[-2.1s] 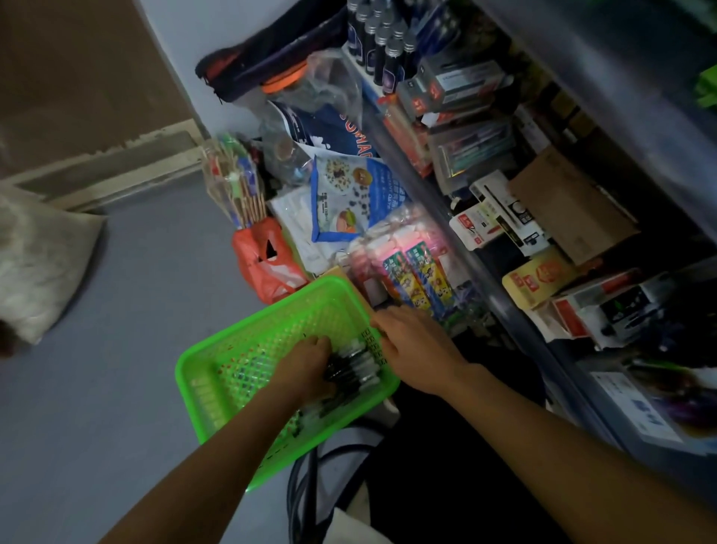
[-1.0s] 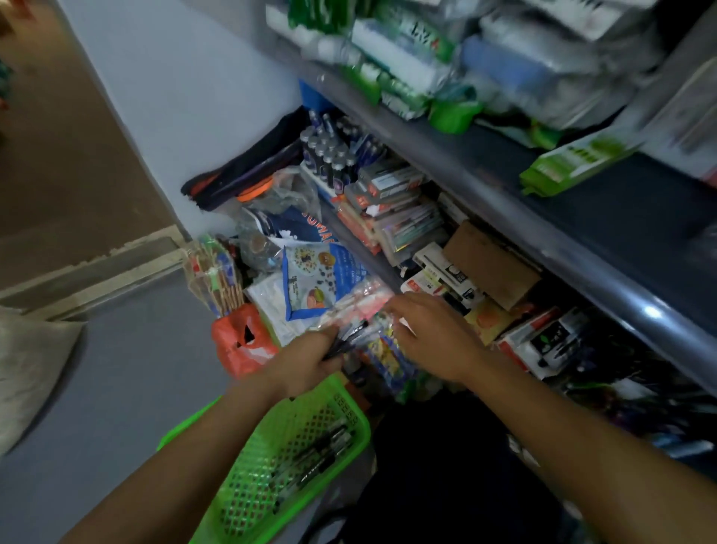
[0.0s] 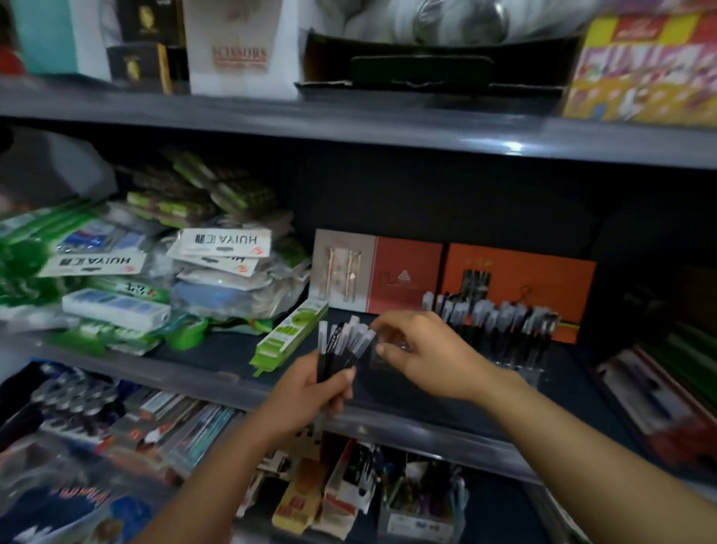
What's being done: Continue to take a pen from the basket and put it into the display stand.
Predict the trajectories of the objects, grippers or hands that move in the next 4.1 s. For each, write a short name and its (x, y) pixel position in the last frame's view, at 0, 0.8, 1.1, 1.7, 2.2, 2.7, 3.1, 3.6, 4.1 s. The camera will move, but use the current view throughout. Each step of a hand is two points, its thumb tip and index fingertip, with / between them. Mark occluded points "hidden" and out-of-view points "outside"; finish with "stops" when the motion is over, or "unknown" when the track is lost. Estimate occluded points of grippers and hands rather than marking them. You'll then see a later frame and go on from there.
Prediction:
bunch of black pens: (337, 353) (407, 334) (398, 324) (393, 302) (404, 317) (393, 313) (400, 320) (388, 318) (383, 315)
black pen: hidden (448, 316) (451, 298) (430, 299) (434, 324) (427, 328) hidden hidden hidden
black pen: hidden hidden hidden hidden hidden hidden hidden (434, 283) (420, 297)
left hand: (353, 371)/(348, 389) (422, 342)/(424, 334) (410, 333)/(408, 332) (404, 313)/(403, 309) (414, 325)/(417, 313) (405, 323)/(402, 324) (415, 333)/(414, 330) (397, 328)/(393, 331) (390, 327)/(390, 326)
right hand: (375, 341)/(368, 324) (467, 281)/(481, 287) (461, 259)/(471, 262) (429, 273)/(433, 274) (436, 297)/(441, 297) (433, 303)/(432, 301) (424, 295)/(428, 298) (450, 246)/(456, 250) (416, 266)/(425, 267)

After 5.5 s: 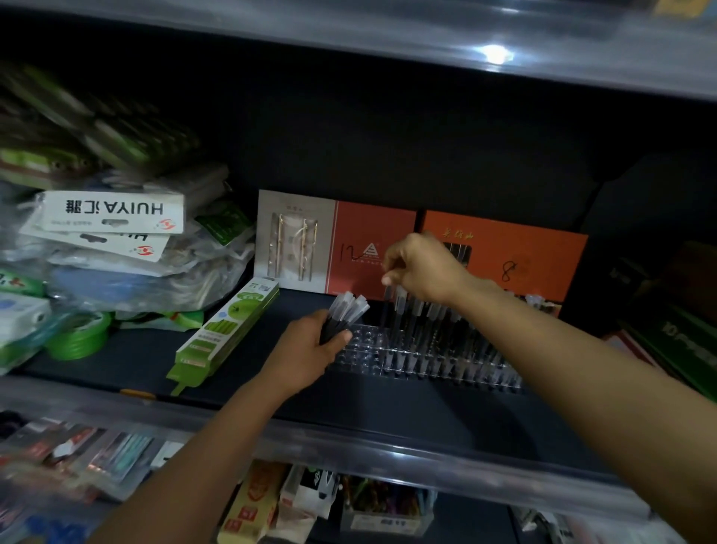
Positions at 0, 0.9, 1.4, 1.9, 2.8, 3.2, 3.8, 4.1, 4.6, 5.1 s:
bunch of black pens: (339, 317) (354, 319) (334, 325) (329, 321) (332, 326) (334, 326) (345, 325) (355, 333) (326, 336) (329, 328)
black pen: hidden hidden (390, 269) (394, 292) (385, 309) (383, 309) hidden hidden hidden hidden
left hand: (348, 329)/(347, 322) (367, 334)/(366, 329) (344, 338)/(337, 341) (335, 334)/(329, 337) (341, 338)/(334, 342) (343, 339)/(337, 339) (355, 339)/(344, 344) (366, 344)/(354, 353) (333, 349)/(316, 358) (334, 339)/(329, 338)
right hand: (382, 280)/(389, 281) (376, 303)/(382, 300) (416, 225)/(417, 225) (407, 253)/(401, 253) (394, 275)/(391, 279) (397, 280)/(392, 282) (370, 288)/(371, 290) (364, 316)/(369, 316) (419, 242)/(420, 250) (404, 266)/(403, 271)

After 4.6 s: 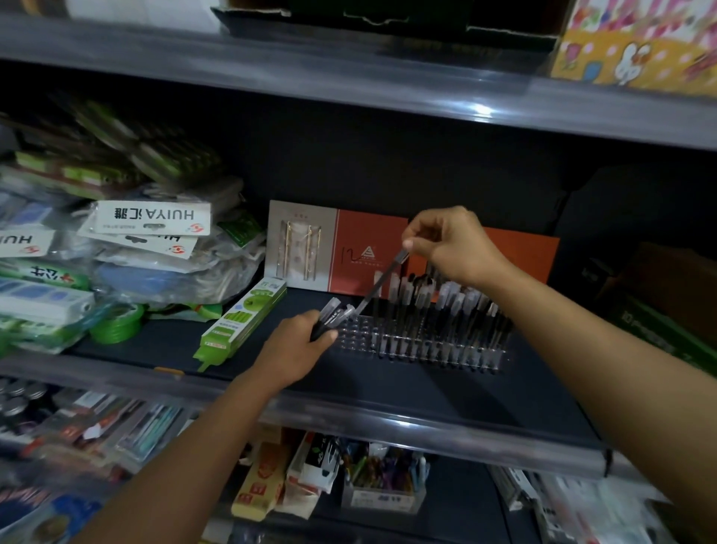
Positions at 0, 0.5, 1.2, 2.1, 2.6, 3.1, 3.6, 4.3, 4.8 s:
bunch of black pens: (329, 320) (331, 314) (331, 313) (333, 306) (319, 311) (316, 304) (318, 305) (321, 308) (324, 305)
black pen: (381, 282) (384, 296) (378, 306) hidden hidden hidden hidden hidden hidden
black pen: hidden hidden hidden hidden (353, 274) (368, 281) (367, 284) (368, 296) (365, 298)
left hand: (335, 330)/(321, 338) (336, 322)/(332, 323) (337, 321)/(336, 316) (346, 313)/(341, 327) (328, 318)/(325, 332) (322, 307)/(317, 324) (325, 307)/(320, 322) (327, 310)/(322, 325) (333, 309)/(330, 324)
right hand: (404, 239)/(405, 245) (394, 261)/(393, 266) (380, 285)/(383, 286) (350, 290)/(348, 285) (377, 243)/(373, 247) (388, 250)/(374, 255) (384, 253)/(374, 258) (369, 272)/(378, 272) (360, 269)/(359, 268)

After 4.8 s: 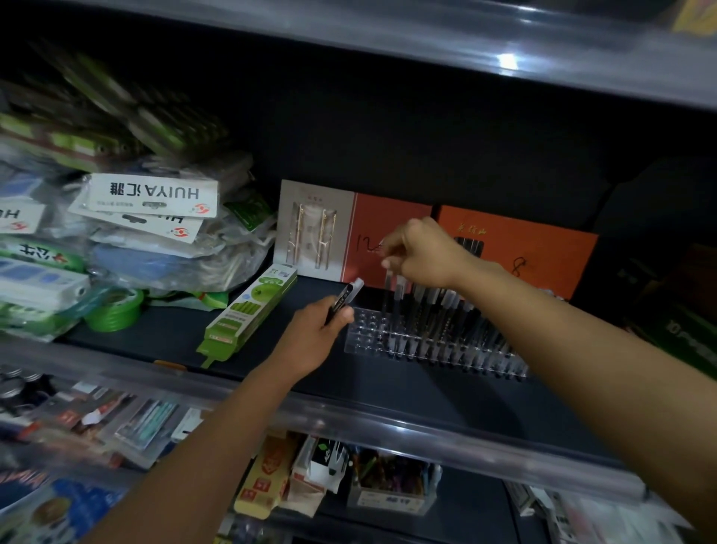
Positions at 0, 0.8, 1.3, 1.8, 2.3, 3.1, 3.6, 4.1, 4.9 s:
bunch of black pens: (342, 301) (336, 295) (334, 301) (339, 302) (340, 302) (363, 305) (338, 302) hidden hidden
black pen: hidden (382, 257) (393, 282) (390, 294) (391, 302) hidden hidden hidden hidden
black pen: hidden hidden hidden hidden hidden hidden (377, 267) (398, 289) (393, 294)
left hand: (352, 306)/(347, 321) (344, 302)/(355, 313) (341, 306)/(353, 317) (346, 307)/(358, 318) (349, 306)/(359, 320) (376, 310)/(388, 320) (350, 306)/(355, 314) (349, 313)/(340, 325) (341, 306)/(345, 321)
right hand: (383, 262)/(381, 261) (410, 216)/(404, 219) (414, 244)/(406, 248) (406, 253)/(399, 259) (401, 271)/(394, 274) (378, 286)/(376, 285) (408, 226)/(407, 228) (411, 251)/(409, 256) (397, 254)/(399, 261)

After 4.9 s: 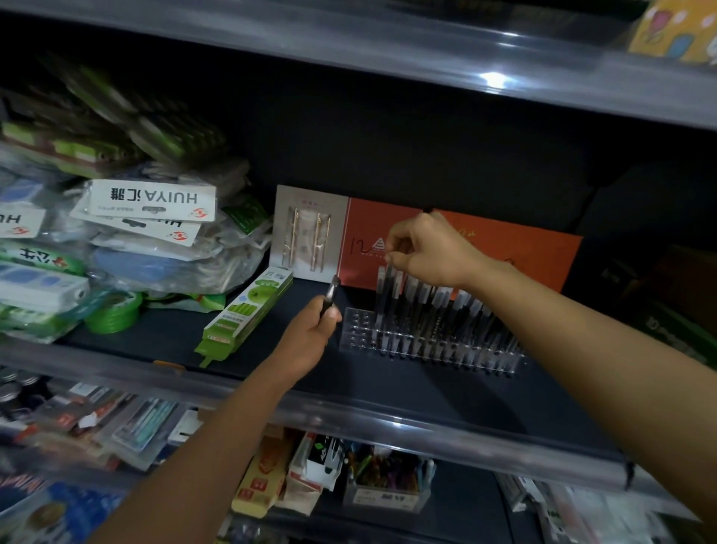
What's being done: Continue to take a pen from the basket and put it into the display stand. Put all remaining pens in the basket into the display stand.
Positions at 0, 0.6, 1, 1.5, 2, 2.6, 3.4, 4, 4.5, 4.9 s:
black pen: (385, 294) (382, 300) (382, 302) (381, 310) hidden hidden hidden hidden hidden hidden
black pen: (328, 301) (330, 306) (329, 306) (333, 305) (345, 305) (363, 264) (372, 289) (369, 295) hidden hidden
left hand: (335, 306)/(339, 320) (338, 308)/(342, 323) (337, 310)/(341, 323) (341, 309)/(345, 324) (356, 304)/(362, 316) (326, 313)/(330, 324) (328, 311)/(334, 323) (322, 311)/(328, 322) (312, 304)/(315, 313) (197, 355)/(203, 348)
right hand: (388, 256)/(390, 262) (383, 271)/(388, 271) (385, 272)/(387, 273) (380, 282)/(382, 280) (356, 281)/(355, 276) (382, 218)/(382, 224) (377, 254)/(379, 258) (367, 270)/(370, 268) (341, 282)/(343, 282) (245, 339)/(245, 336)

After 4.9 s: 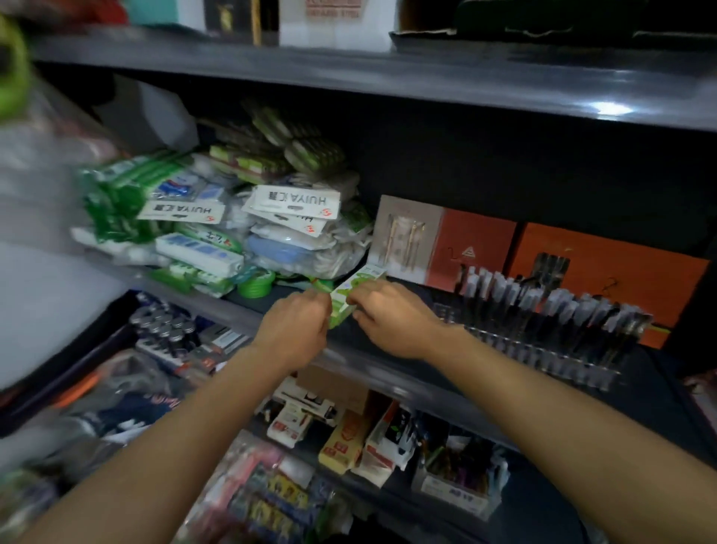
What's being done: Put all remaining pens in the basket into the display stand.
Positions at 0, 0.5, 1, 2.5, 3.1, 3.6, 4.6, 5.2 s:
small bunch of black pens: hidden outside outside outside (233, 414) (413, 306) (421, 296) (424, 289)
black pen: hidden hidden hidden hidden hidden hidden (476, 277) (458, 288)
left hand: (321, 314)/(325, 310) (151, 497)/(157, 479) outside outside (251, 423)/(245, 416) (417, 320)/(406, 315) (416, 315)/(403, 313) (423, 309)/(412, 309)
right hand: (357, 307)/(355, 306) (192, 456)/(188, 453) outside outside (274, 386)/(269, 377) (425, 298)/(429, 285) (500, 238)/(514, 238) (461, 249)/(466, 251)

